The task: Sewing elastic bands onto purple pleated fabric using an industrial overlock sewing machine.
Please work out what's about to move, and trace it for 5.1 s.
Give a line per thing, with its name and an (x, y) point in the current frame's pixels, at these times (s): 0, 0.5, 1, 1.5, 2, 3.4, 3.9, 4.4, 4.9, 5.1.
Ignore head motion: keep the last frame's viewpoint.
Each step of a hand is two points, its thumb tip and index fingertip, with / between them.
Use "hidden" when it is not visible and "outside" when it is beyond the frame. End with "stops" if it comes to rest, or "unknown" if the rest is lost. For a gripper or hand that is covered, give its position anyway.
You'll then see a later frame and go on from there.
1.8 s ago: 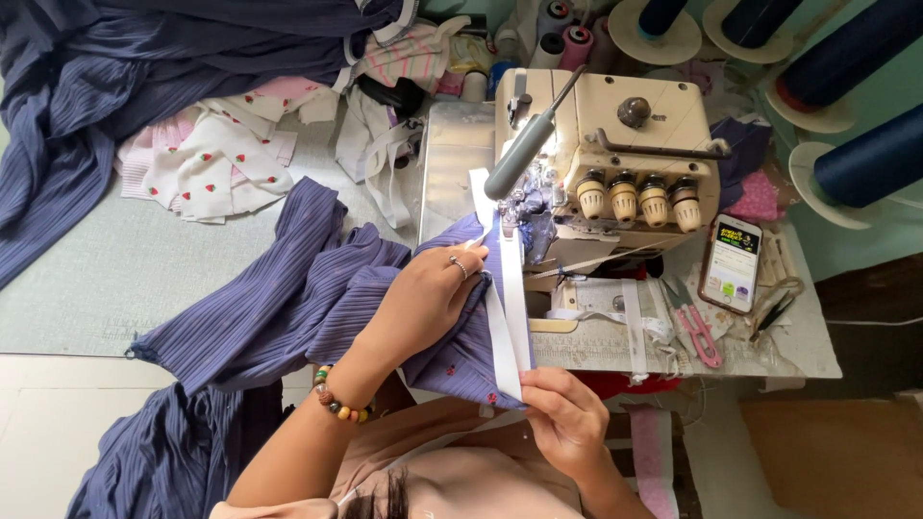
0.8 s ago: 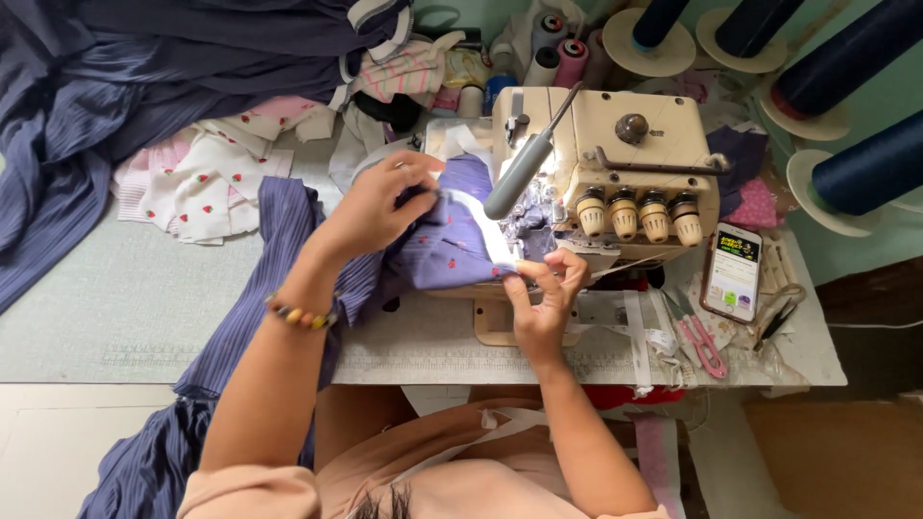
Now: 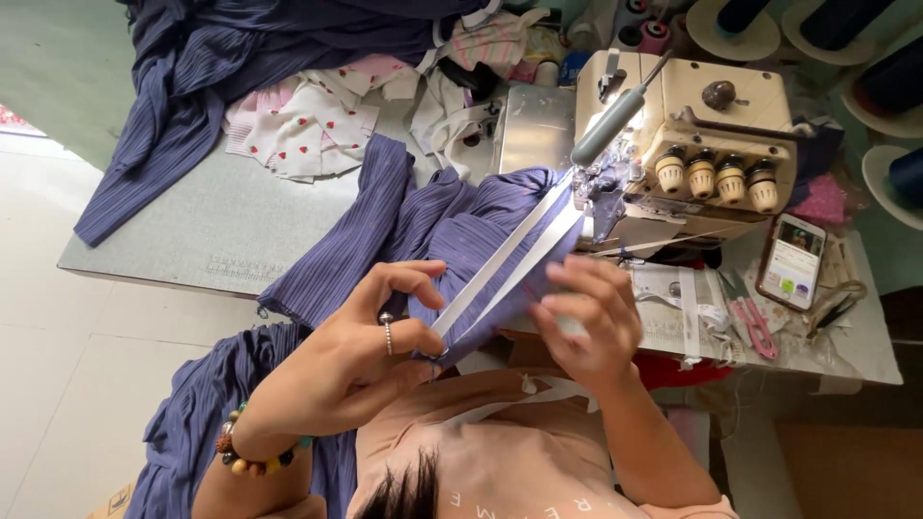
purple pleated garment: (425, 245) (438, 253) (473, 252) (458, 226) (465, 205) (460, 202) (456, 217) (459, 200) (500, 159) (484, 184)
white elastic band: (505, 267) (521, 279) (568, 256) (583, 263) (583, 248) (580, 231) (577, 291) (585, 284) (552, 228) (541, 239)
left hand: (429, 362)/(434, 361) (438, 384)/(452, 388) (481, 251)/(475, 249) (545, 255)/(549, 256) (543, 231)/(560, 223) (548, 288)/(533, 282) (525, 250)/(533, 256) (533, 236)/(543, 241) (498, 190)/(507, 188) (512, 285)/(493, 239)
right hand: (526, 303)/(549, 294) (540, 287)/(540, 272) (553, 314)/(539, 313) (583, 336)/(579, 336) (580, 320)/(582, 319) (553, 286)/(554, 280) (590, 348)/(579, 348) (594, 354)/(589, 352) (579, 248)/(576, 246) (580, 229)/(583, 227)

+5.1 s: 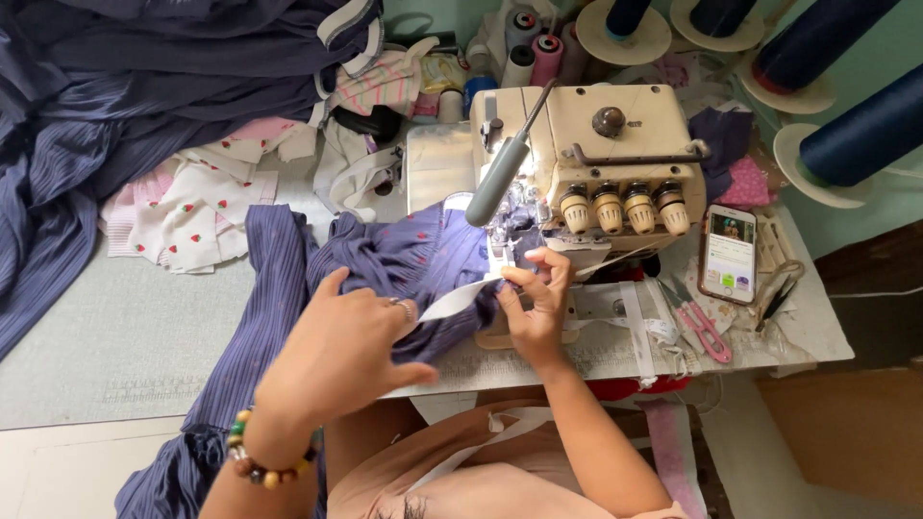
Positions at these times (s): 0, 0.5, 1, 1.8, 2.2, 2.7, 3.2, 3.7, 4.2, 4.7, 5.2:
purple pleated garment: (375, 267) (345, 289) (353, 285) (359, 276) (358, 278) (360, 276) (386, 318) (450, 373) (478, 397) (246, 289) (286, 259)
white elastic band: (461, 297) (494, 285) (497, 277) (495, 264) (496, 262) (477, 300) (477, 300) (477, 300) (467, 332) (454, 353) (377, 345)
left hand: (429, 368)/(402, 318) (493, 308)/(487, 283) (492, 320)/(499, 314) (510, 303)/(506, 295) (513, 311)/(501, 290) (468, 345)/(448, 255) (370, 445)/(346, 410) (396, 337)/(414, 295) (416, 367)/(424, 380) (401, 488)/(392, 491) (269, 433)/(289, 441)
right hand: (500, 280)/(502, 277) (502, 284)/(500, 275) (520, 301)/(518, 288) (493, 343)/(501, 343) (495, 339)/(493, 341) (497, 329)/(492, 323) (444, 481)/(433, 407) (490, 453)/(496, 416) (532, 430)/(556, 369) (276, 224)/(283, 163) (383, 376)/(389, 343)

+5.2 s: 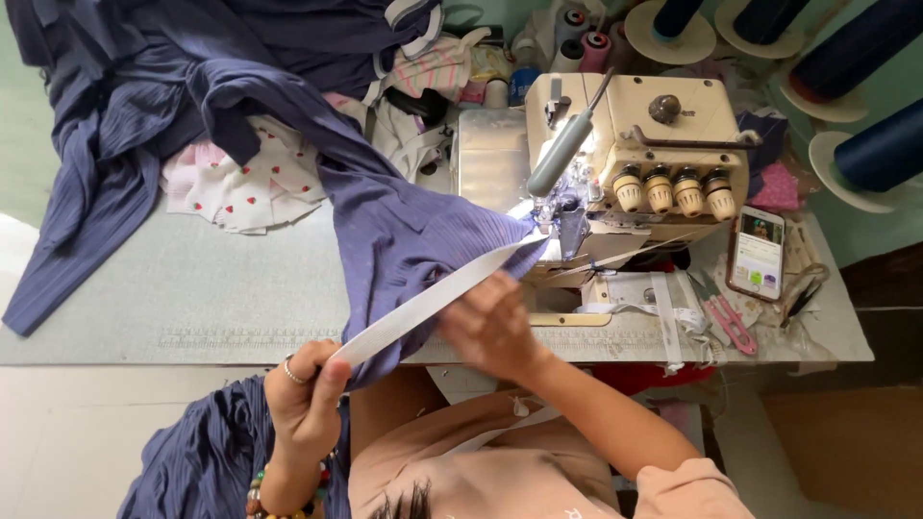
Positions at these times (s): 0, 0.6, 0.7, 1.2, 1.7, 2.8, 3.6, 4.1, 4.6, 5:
purple pleated garment: (368, 202) (380, 251) (378, 255) (348, 329) (376, 287) (377, 237) (367, 241) (401, 279) (424, 292) (442, 287)
white elastic band: (430, 300) (427, 279) (427, 281) (441, 384) (508, 335) (535, 304) (499, 264) (528, 291) (548, 344) (560, 342)
left hand: (338, 363)/(351, 376) (313, 311)/(314, 330) (313, 317)/(317, 328) outside (362, 422)/(337, 336) (485, 251)/(509, 249) (475, 357)/(462, 262) (516, 426)/(518, 400) (491, 337)/(524, 340) (500, 347)/(526, 347)
right hand: (430, 332)/(443, 298) (542, 338)/(544, 346) (546, 331)/(547, 337) (500, 320)/(496, 315) (522, 344)/(511, 343) (549, 349)/(553, 346) (544, 253)/(540, 243) (503, 419)/(495, 390) (552, 504)/(550, 491) (578, 504)/(574, 492)

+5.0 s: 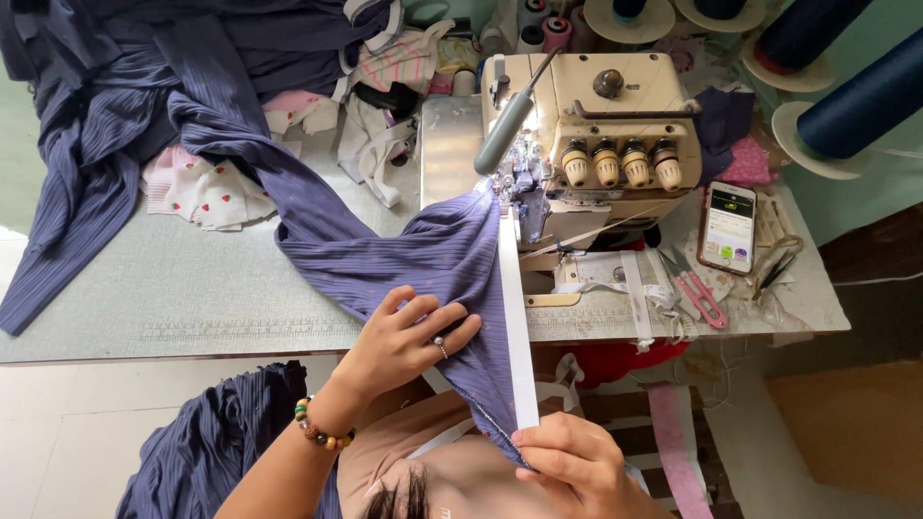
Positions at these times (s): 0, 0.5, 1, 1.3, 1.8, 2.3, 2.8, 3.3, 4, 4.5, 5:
purple pleated garment: (375, 259) (354, 234) (322, 190) (342, 212) (353, 225) (338, 218) (316, 207) (350, 236) (338, 220) (349, 239) (341, 227)
white elastic band: (516, 317) (516, 275) (505, 212) (503, 204) (509, 241) (503, 224) (436, 117) (487, 254) (441, 249) (532, 233) (498, 241)
left hand: (449, 321)/(475, 320) (449, 259)/(477, 250) (427, 172)/(443, 174) (484, 247)/(492, 219) (484, 255)/(494, 256) (468, 218)/(472, 217) (422, 154)/(427, 148) (524, 287)/(527, 278) (494, 287)/(484, 289) (498, 267)/(500, 263) (440, 251)/(440, 248)
right hand: (521, 466)/(519, 456) (517, 369)/(520, 363) (498, 242)/(497, 238) (499, 230)/(497, 224) (512, 290)/(505, 289) (502, 260)/(498, 255) (505, 248)/(511, 245) (550, 220)/(542, 221) (490, 247)/(490, 253) (571, 197)/(572, 204) (580, 227)/(563, 239)

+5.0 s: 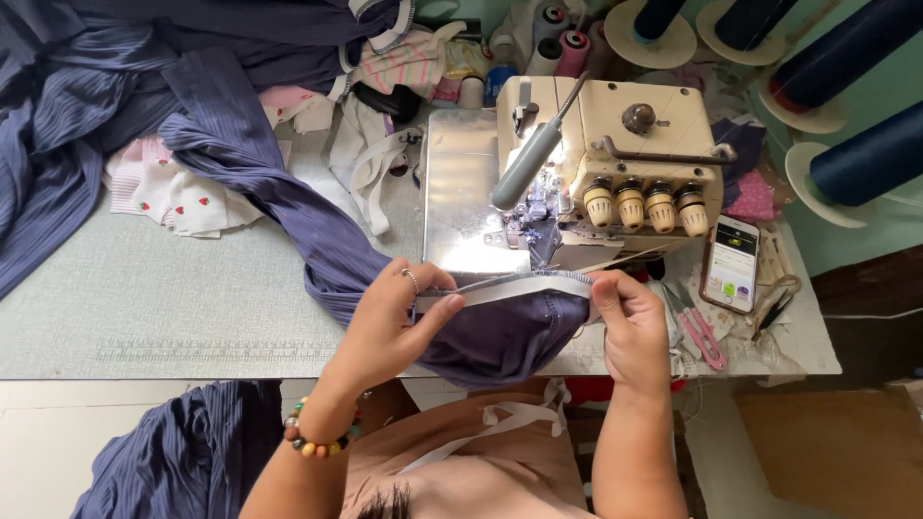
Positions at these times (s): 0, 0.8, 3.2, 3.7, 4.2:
purple pleated garment: (346, 267) (361, 271) (222, 1) stops
white elastic band: (516, 287) (557, 287) hidden hidden hidden
left hand: (455, 299)/(454, 294) (519, 325)/(509, 313) (190, 90)/outside (158, 490)/(132, 476) (422, 234)/(444, 214)
right hand: (603, 275)/(583, 285) (612, 251)/(622, 270) unknown

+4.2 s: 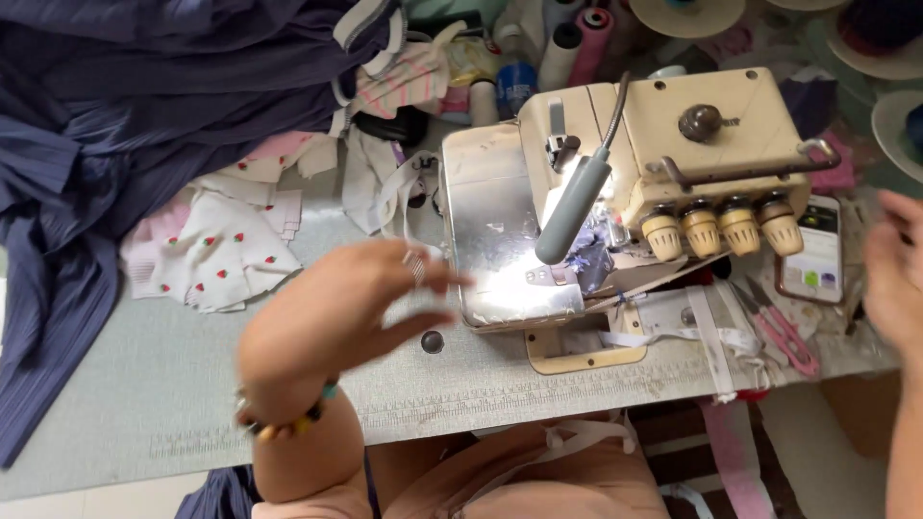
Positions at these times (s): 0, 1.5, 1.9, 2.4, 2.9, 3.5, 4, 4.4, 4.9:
metal tweezers: (855, 285) (855, 285) (855, 285) (855, 285) (873, 271) (877, 180) (781, 222) (704, 255) (607, 297)
left hand: (453, 325)/(475, 294) (529, 237)/(528, 214) (515, 227)/(538, 206) (484, 239)/(496, 200) (478, 242)/(481, 212) (479, 229)/(439, 238) (483, 222)/(472, 202) (484, 221)/(485, 179) (476, 222)/(473, 209)

